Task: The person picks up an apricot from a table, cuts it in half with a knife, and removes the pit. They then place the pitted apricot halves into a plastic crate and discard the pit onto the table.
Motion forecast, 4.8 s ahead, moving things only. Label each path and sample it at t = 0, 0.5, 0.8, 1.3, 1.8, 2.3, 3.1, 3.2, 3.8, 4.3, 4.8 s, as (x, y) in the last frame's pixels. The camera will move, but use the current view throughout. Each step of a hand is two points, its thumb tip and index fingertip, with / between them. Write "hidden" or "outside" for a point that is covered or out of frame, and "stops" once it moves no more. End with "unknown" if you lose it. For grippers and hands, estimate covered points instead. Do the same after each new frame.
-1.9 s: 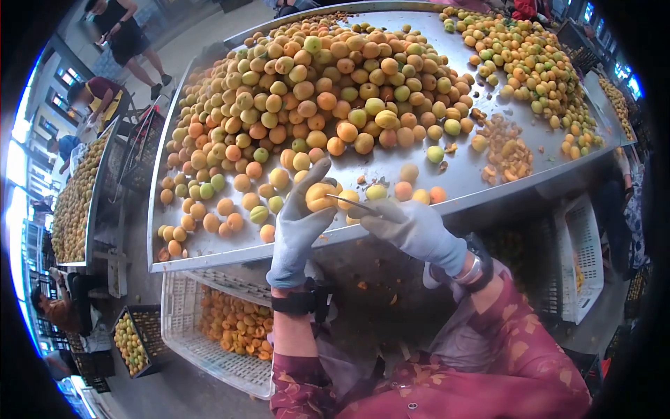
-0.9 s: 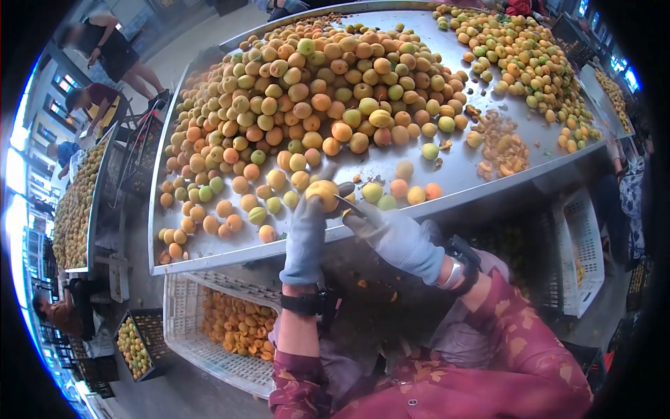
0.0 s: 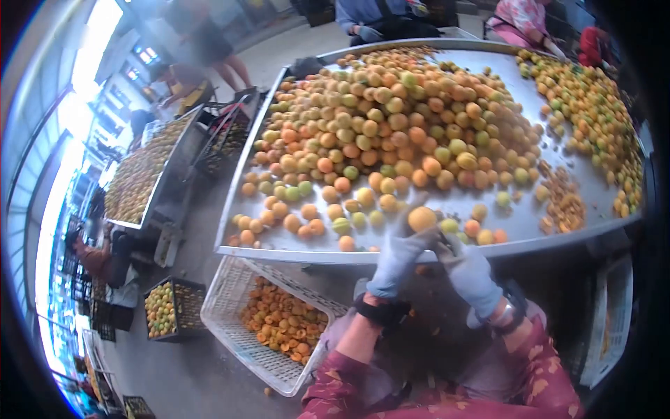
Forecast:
red-handled curved knife: (444, 242) (439, 237) (439, 240) (436, 242) (427, 242) (430, 241) (423, 245) (425, 242) stops
orange-yellow apricot: (422, 219) (418, 222) (417, 224) (417, 225) (412, 226) stops
left hand: (436, 227)/(427, 199) (428, 221)/(426, 213) (433, 225)/(422, 213) (423, 219)/(421, 215) (420, 223)/(417, 228) (419, 240)/(426, 219) (411, 221)/(423, 225) (412, 218)/(424, 228) (420, 225)/(417, 231) (411, 217)/(420, 231) (407, 221)/(419, 224)
right hand: (436, 248)/(437, 234) (432, 245)/(435, 242) (432, 246)/(429, 243) (431, 248)/(432, 244) (422, 251)/(425, 241) (420, 250)/(419, 237) (417, 252)/(419, 242) (420, 250)/(423, 243) (418, 253)/(422, 241) (416, 252)/(416, 246) (420, 253)/(426, 245)

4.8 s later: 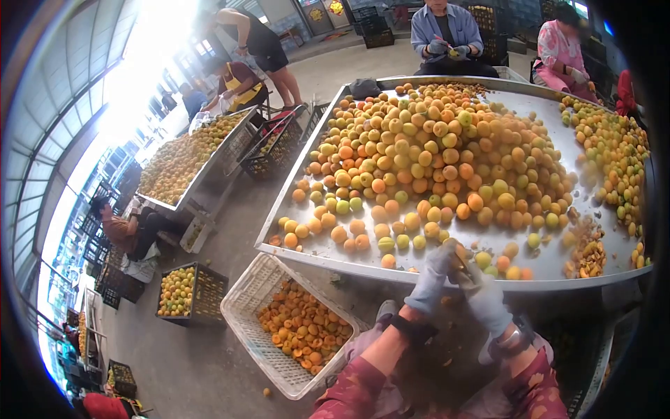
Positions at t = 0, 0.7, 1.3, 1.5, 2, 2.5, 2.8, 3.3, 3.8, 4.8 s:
red-handled curved knife: (466, 268) (486, 258) (482, 261) (483, 262) (508, 260) (371, 273) (496, 236) (491, 242) (469, 254) (469, 268)
orange-yellow apricot: (456, 256) (476, 278) (469, 276) (464, 271) (454, 256) (428, 248) (426, 254) (437, 258) (423, 256) (418, 258)
orange apricot half: hidden hidden hidden hidden (500, 259) (317, 322) hidden hidden hidden hidden
brown apricot pit: hidden hidden hidden hidden (453, 253) (428, 246) (427, 252) (438, 257) (423, 255) (419, 258)
left hand: (453, 245)/(461, 250) (488, 283)/(479, 270) (482, 281)/(478, 269) (472, 277)/(470, 264) (454, 247)/(468, 244) (414, 232)/(446, 230) (412, 232)/(448, 248) (441, 251)/(444, 240) (410, 239)/(427, 239) (406, 234)/(427, 248)
right hand: (458, 277)/(463, 271) (476, 267)/(471, 266) (476, 263)/(469, 256) (472, 266)/(466, 260) (507, 241)/(490, 246) (353, 278)/(357, 243) (491, 218)/(471, 210) (486, 225)/(476, 213) (452, 246)/(454, 235) (449, 264)/(447, 256)

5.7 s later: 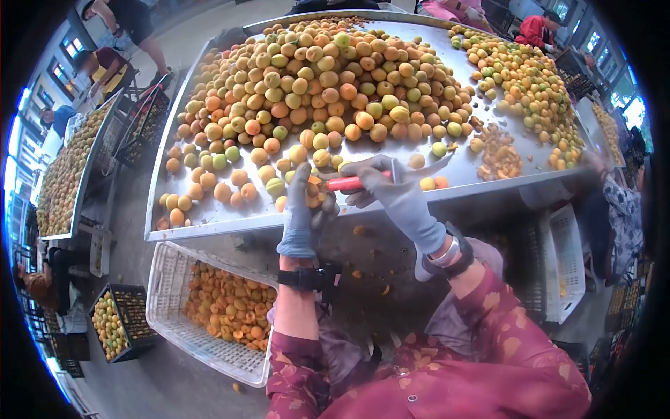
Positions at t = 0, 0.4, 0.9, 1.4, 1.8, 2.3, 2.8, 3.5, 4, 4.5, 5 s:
red-handled curved knife: (383, 178) (388, 172) (383, 171) (364, 175) (358, 183) (400, 183) (506, 137) (493, 123) (404, 111) (415, 144) (407, 157)
orange-yellow apricot: (315, 191) (320, 192) (322, 192) (328, 186) (338, 190) (375, 194) hidden hidden hidden hidden hidden
brown apricot pit: (315, 189) (320, 190) (322, 189) (342, 181) hidden hidden hidden hidden hidden hidden hidden
yellow creased apricot: (399, 114) (399, 114) (399, 114) (399, 114) (399, 114) (399, 114) (399, 114) (399, 114) (395, 116) (385, 142) (351, 156)
left hand: (303, 166)/(318, 183) (306, 168)/(321, 184) (307, 165)/(346, 175) (303, 163)/(331, 165) (342, 181)/(335, 166) (363, 177)/(381, 180) (249, 239)/(251, 227) (345, 179)/(358, 156) (386, 183)/(395, 169) (373, 164)/(355, 133) (374, 160)/(362, 140)
right hand: (360, 174)/(349, 171) (374, 164)/(352, 167) (378, 158)/(352, 168) (348, 184)/(354, 176) (344, 197)/(356, 182) (392, 202)/(386, 189) (500, 142)/(499, 136) (486, 125)/(479, 129) (402, 114)/(396, 98) (398, 121)/(390, 136) (400, 135)/(381, 144)

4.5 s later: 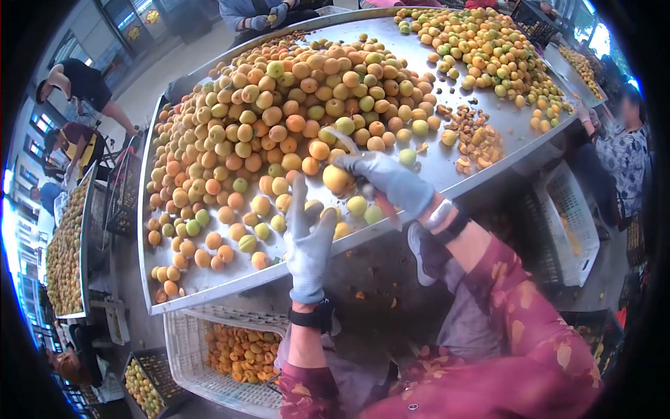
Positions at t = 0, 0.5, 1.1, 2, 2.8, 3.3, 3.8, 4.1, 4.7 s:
red-handled curved knife: (366, 176) (358, 197) (350, 198) (359, 185) (367, 210) (355, 207) (347, 222) (342, 217) (336, 226)
yellow creased apricot: (337, 178) (306, 203) (303, 204) (338, 217) (327, 217) (306, 214) (311, 217) (314, 212) (316, 212)
left hand: (327, 210)/(300, 181) (324, 208)/(309, 187) (320, 210)/(308, 187) (346, 226)/(341, 205) (341, 222)/(332, 198) (314, 221)/(307, 190) (315, 221)/(312, 193) (312, 210)/(316, 188) (315, 213)/(327, 201)
right hand: (339, 158)/(338, 173) (342, 177)/(329, 187) (349, 213)/(345, 209) (347, 197)/(330, 170) (362, 192)/(336, 215) (356, 217)/(356, 211) (351, 234)/(350, 225) (345, 231)/(347, 221) (339, 235)/(342, 227)

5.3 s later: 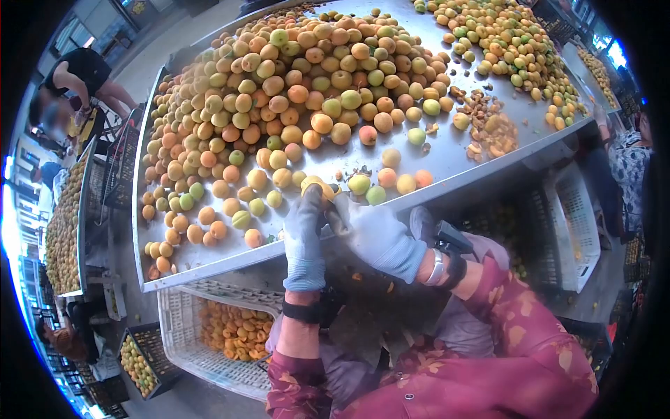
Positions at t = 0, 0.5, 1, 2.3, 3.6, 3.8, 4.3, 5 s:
red-handled curved knife: (334, 207) (331, 212) (371, 162) (354, 232) (227, 273) (319, 191) (336, 179) (340, 202)
yellow creased apricot: (317, 194) (305, 202) (286, 199) (318, 223) (231, 235) (259, 227) (301, 222) (277, 223)
brown apricot pit: hidden hidden hidden hidden hidden (259, 229) (301, 222) (277, 224)
left hand: (308, 189)/(323, 192) (313, 198)/(312, 186) (297, 196)/(292, 180) (344, 225)/(315, 199) (214, 223)/(232, 197) (230, 215)/(261, 195) (275, 199)/(304, 195) (244, 196)/(281, 194)
right hand: (333, 219)/(340, 206) (323, 226)/(323, 207) (350, 191)/(344, 184) (319, 205)/(308, 201) (195, 273)/(180, 245) (304, 125)/(273, 102) (306, 160)/(277, 128) (320, 209)/(306, 197)

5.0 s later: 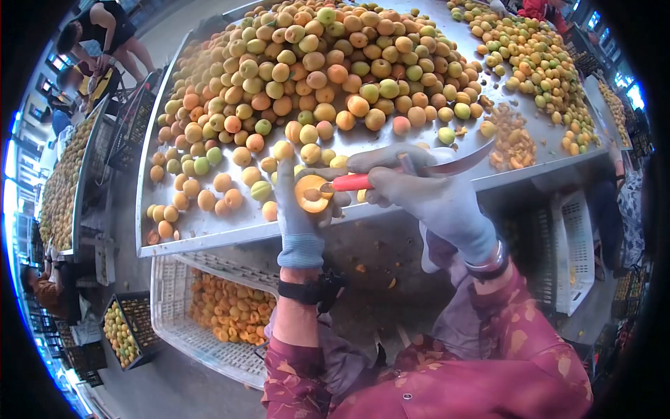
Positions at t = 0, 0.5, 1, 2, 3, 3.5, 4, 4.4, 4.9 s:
red-handled curved knife: (398, 176) (399, 174) (405, 173) (404, 180) (402, 172) (402, 173) (396, 167) (395, 167) (434, 149)
yellow creased apricot: (312, 194) (319, 198) (327, 199) (327, 194) (326, 197) (324, 197) (324, 194) (324, 190) (325, 187)
brown apricot pit: (312, 195) (319, 199) (326, 200) (326, 195) (325, 197) (323, 197) (322, 195) (323, 191) hidden
left hand: (282, 160)/(320, 166) (298, 161)/(326, 173) (312, 158)/(336, 175) (303, 164)/(318, 163) (306, 158)/(342, 179) (303, 157)/(338, 176) (301, 155)/(340, 162) (296, 151)/(339, 166) (299, 153)/(345, 167)
right hand: (378, 180)/(362, 166) (388, 172)/(368, 168) (388, 172)/(375, 169) (385, 177)/(372, 172) (390, 164)/(368, 169) (390, 173)/(365, 170) (398, 152)/(365, 164) (396, 152)/(367, 163) (412, 154)/(398, 154)

